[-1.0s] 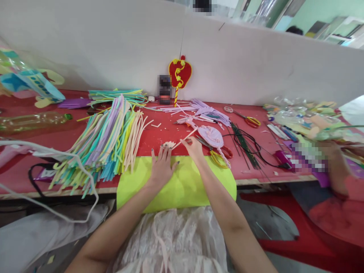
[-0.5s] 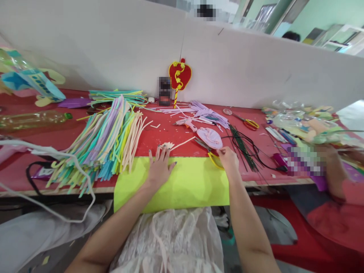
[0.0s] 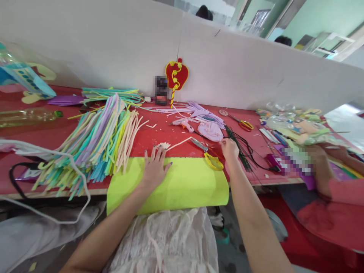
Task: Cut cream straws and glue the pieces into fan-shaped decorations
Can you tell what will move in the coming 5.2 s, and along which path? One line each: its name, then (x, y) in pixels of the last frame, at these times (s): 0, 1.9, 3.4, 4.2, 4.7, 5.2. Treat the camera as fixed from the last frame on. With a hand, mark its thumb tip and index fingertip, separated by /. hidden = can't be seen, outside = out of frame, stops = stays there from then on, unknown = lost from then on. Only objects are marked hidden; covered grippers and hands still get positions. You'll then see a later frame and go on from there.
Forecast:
pink hot glue gun: (183, 123) (201, 122) (195, 140) (188, 145) (194, 145) (193, 147)
left hand: (170, 163)/(166, 150) (169, 163)/(165, 149) (163, 153)/(163, 145) (152, 143)/(155, 141) (153, 143)/(155, 142) (149, 137)/(155, 137)
right hand: (223, 142)/(223, 143) (204, 131)/(204, 128) (193, 145)/(197, 147) (187, 152)/(194, 145) (190, 149)/(199, 148) (166, 152)/(165, 148)

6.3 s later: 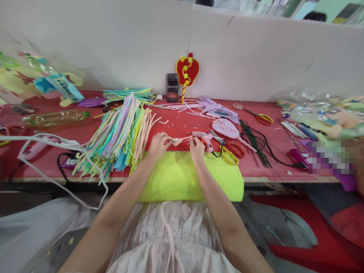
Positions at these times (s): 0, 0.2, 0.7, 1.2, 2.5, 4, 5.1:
right hand: (192, 137)/(189, 142) (194, 137)/(190, 141) (201, 137)/(197, 141) (201, 136)/(197, 137) (194, 135)/(191, 137) (184, 138)/(183, 142) (184, 139)/(184, 141)

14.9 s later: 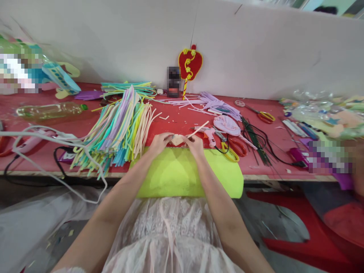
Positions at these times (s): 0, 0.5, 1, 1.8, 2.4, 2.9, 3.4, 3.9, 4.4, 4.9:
pink hot glue gun: (209, 134) (209, 134) (209, 134) (209, 134) (209, 134) (206, 130) (206, 130) (223, 127) (203, 133) (199, 137)
right hand: (184, 136)/(185, 138) (183, 135)/(184, 139) (180, 135)/(183, 138) (180, 136)/(182, 139) (179, 135)/(182, 139) (207, 130)/(207, 132) (209, 134)/(212, 136) (223, 131)/(226, 129) (199, 142)/(209, 135) (198, 146)/(205, 139)

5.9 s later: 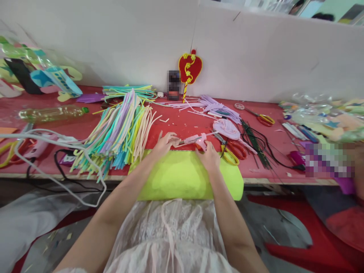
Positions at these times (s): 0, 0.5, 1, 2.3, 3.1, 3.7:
pink hot glue gun: (198, 140) (198, 140) (198, 140) (198, 140) (202, 138) (210, 130)
left hand: (172, 142)/(177, 136) (165, 142)/(171, 133) (166, 143)/(173, 134) (159, 138)/(163, 134) (176, 146)/(174, 138) (177, 147)/(173, 139)
right hand: (197, 148)/(204, 142) (197, 149)/(204, 142) (197, 149)/(204, 142) (198, 149)/(204, 142) (199, 146)/(208, 141) (206, 134)/(215, 132)

